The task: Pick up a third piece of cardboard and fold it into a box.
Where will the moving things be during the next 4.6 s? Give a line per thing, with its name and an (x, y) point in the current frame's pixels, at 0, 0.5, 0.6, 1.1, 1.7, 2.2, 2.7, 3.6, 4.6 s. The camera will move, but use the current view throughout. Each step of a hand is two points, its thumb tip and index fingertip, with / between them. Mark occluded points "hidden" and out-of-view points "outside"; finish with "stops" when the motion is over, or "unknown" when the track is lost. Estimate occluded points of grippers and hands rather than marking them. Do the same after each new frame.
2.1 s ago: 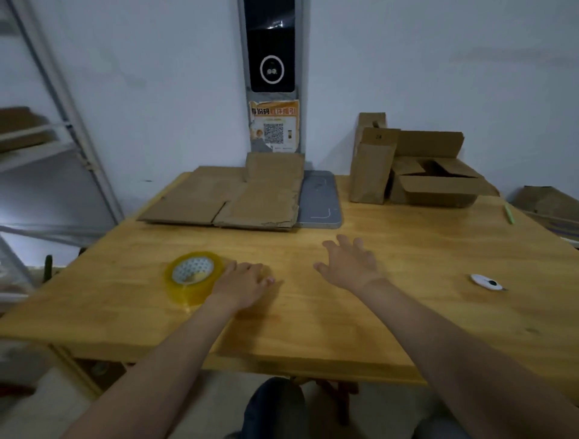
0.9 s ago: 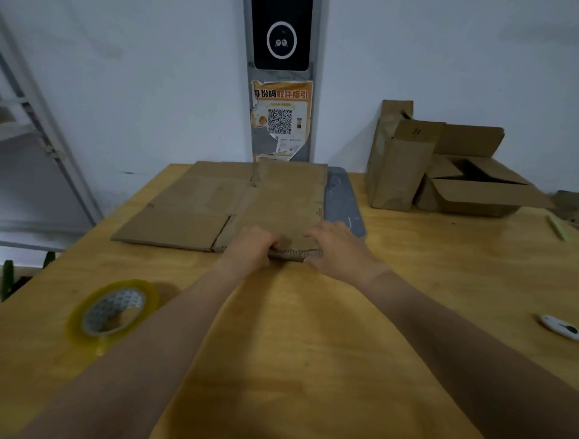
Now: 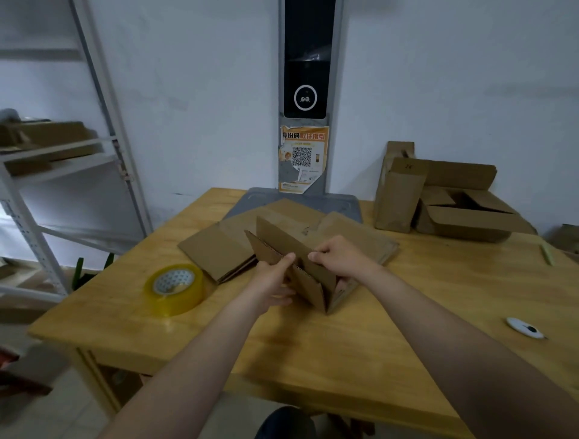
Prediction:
brown cardboard box: (285, 240) (312, 204) (323, 194) (379, 195) (387, 195) (402, 199) (407, 215) (396, 215) (382, 224)
left hand: (294, 254)/(288, 267) (266, 200)/(276, 190) (274, 183)/(284, 172) (319, 154)/(312, 149) (314, 139)/(307, 135) (356, 144)/(342, 112) (378, 145)/(361, 124) (371, 154)/(374, 121) (393, 147)/(384, 152)
right hand: (310, 254)/(322, 271) (369, 173)/(360, 189) (392, 154)/(383, 174) (494, 129)/(484, 137) (510, 128)/(513, 132) (544, 133)/(547, 124) (430, 180)/(432, 186) (451, 220)/(451, 192) (451, 164)/(451, 151)

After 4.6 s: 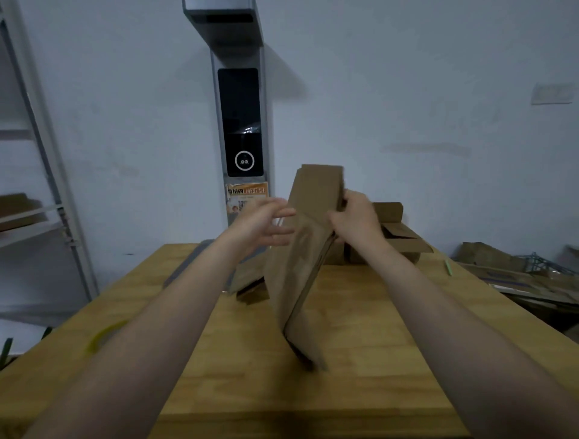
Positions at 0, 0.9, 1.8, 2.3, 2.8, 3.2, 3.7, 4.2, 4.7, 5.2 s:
brown cardboard box: (297, 258) (336, 262) (331, 268) (276, 273) (268, 265) (258, 278) (236, 283) (243, 274) (284, 250) (302, 253)
left hand: (285, 202)/(284, 205) (314, 299)/(292, 340) (267, 330)/(258, 336) (204, 312)/(207, 305) (204, 305)/(208, 295) (215, 284)/(215, 285) (234, 208)/(229, 214) (216, 233)/(219, 233) (239, 202)/(237, 201) (263, 183)/(264, 187)
right hand: (327, 210)/(325, 202) (393, 219)/(390, 202) (385, 221)/(380, 201) (299, 213)/(306, 192) (295, 205)/(292, 189) (274, 228)/(277, 214) (239, 232)/(251, 215) (282, 227)/(287, 224) (329, 184)/(327, 177) (377, 185)/(376, 177)

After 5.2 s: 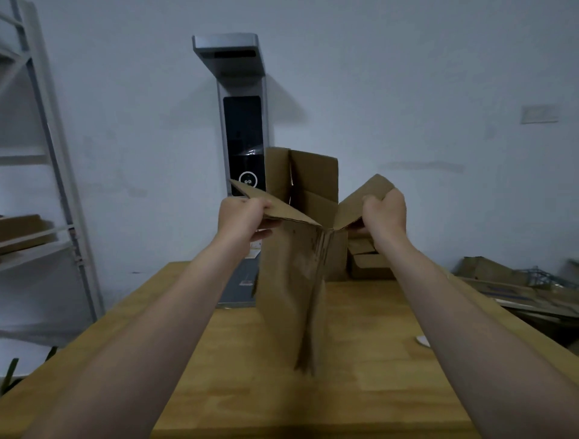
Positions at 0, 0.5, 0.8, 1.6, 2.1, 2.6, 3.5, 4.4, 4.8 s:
brown cardboard box: (303, 267) (275, 265) (259, 265) (248, 266) (252, 271) (265, 280) (272, 279) (280, 278) (279, 279)
left hand: (266, 203)/(267, 206) (219, 226)/(220, 228) (200, 230)/(199, 233) (213, 240)/(216, 242) (231, 278)/(241, 256) (231, 259)/(250, 265) (253, 281)/(236, 255) (222, 265)/(225, 262) (236, 265)/(215, 260)
right hand: (371, 203)/(370, 195) (309, 236)/(321, 223) (300, 241)/(300, 240) (273, 269)/(265, 261) (266, 265)/(260, 259) (253, 275)/(249, 268) (314, 245)/(326, 236) (325, 271)/(338, 255) (324, 261)/(338, 258)

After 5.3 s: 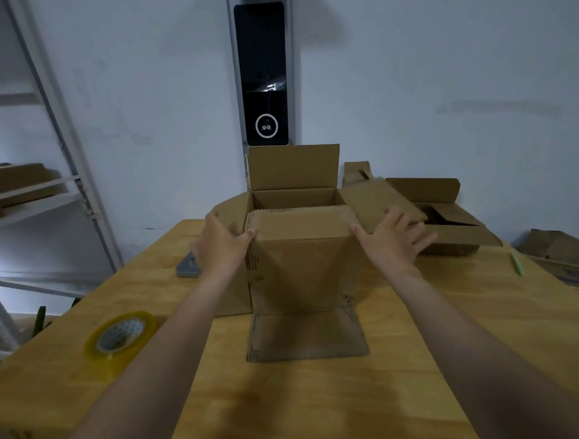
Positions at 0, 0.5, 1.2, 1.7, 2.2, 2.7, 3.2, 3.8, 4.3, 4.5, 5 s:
brown cardboard box: (300, 258) (303, 251) (305, 243) (308, 247) (305, 247) (304, 246) (298, 246) (306, 248) (305, 237) (307, 238) (307, 243)
left hand: (253, 224)/(217, 211) (264, 224)/(264, 193) (272, 166)/(230, 162) (286, 166)/(247, 151) (261, 158)/(278, 187) (233, 190)/(221, 177) (243, 155)/(238, 156) (260, 168)/(260, 173) (240, 149)/(261, 156) (233, 146)/(259, 155) (264, 159)/(287, 186)
right hand: (352, 225)/(387, 213) (346, 216)/(366, 186) (300, 184)/(334, 140) (302, 186)/(332, 144) (305, 173)/(320, 196) (276, 206)/(284, 192) (268, 215)/(276, 204) (285, 207)/(294, 180) (276, 189)/(291, 167) (278, 194)/(294, 178) (291, 215)/(299, 205)

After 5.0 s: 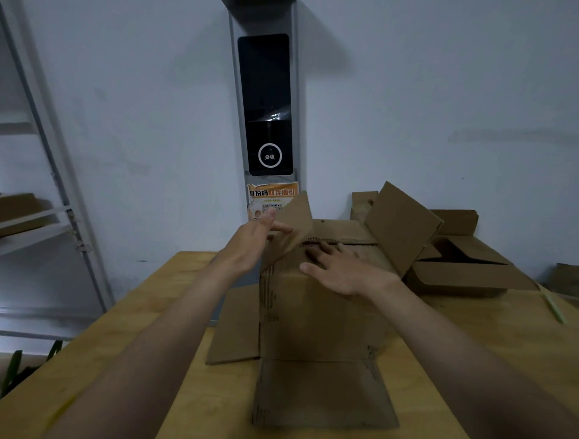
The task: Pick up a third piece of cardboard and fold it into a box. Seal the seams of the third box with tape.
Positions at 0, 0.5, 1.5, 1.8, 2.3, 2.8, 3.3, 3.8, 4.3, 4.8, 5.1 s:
brown cardboard box: (321, 299) (319, 302) (319, 307) (326, 320) outside (350, 427) outside outside outside outside outside
yellowish roll of packing tape: (80, 419) (80, 419) (80, 419) (80, 419) (80, 419) (80, 419) (80, 419) (80, 419) (80, 419) (80, 419) (89, 427)
left hand: (271, 202)/(296, 229) (292, 226)/(292, 251) (292, 260)/(294, 256) (298, 267)/(298, 261) (375, 371)/(367, 367) (320, 341)/(289, 275) (292, 351)/(246, 318) (330, 381)/(276, 341) (338, 383)/(284, 297) (151, 421)/(108, 382) (102, 437)/(111, 429)
right hand: (301, 264)/(309, 248) (328, 279)/(335, 240) (331, 264)/(330, 259) (344, 277)/(345, 269) (378, 321)/(399, 339) (376, 348)/(361, 329) outside/(366, 402) outside/(344, 341) (322, 349)/(329, 332) (314, 342)/(318, 318) (312, 345)/(313, 319)

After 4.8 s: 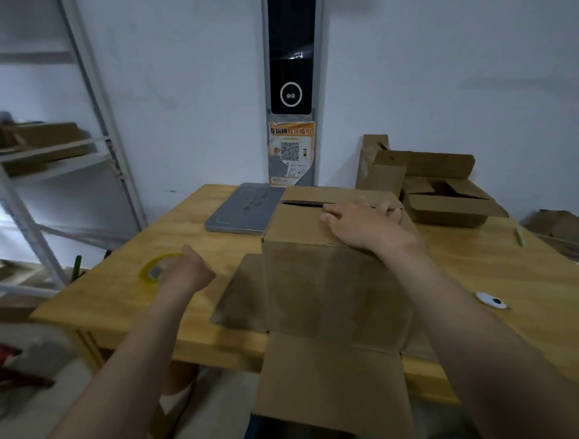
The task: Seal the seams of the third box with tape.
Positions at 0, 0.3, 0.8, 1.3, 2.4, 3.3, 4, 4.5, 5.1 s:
brown cardboard box: (335, 272) (334, 273) (339, 271) (354, 274) (360, 271) stops
yellowish roll of packing tape: (161, 273) (167, 276) (256, 175) (356, 171) (348, 175) (348, 177) (364, 177) (355, 176) (353, 177)
left hand: (211, 270)/(179, 247) (178, 279)/(182, 278) (262, 171)/(250, 160) (353, 159)/(342, 135) (322, 155)/(318, 167) (322, 172)/(322, 173) (322, 178)/(330, 187) (316, 180)/(318, 188) (309, 178)/(323, 186)
right hand: (326, 211)/(328, 204) (325, 212)/(326, 204) (326, 213)/(328, 205) (340, 208)/(369, 173) (339, 146)/(339, 162) (343, 171)/(342, 166) (324, 141)/(332, 137) (355, 178)/(352, 137) (360, 178)/(355, 135)

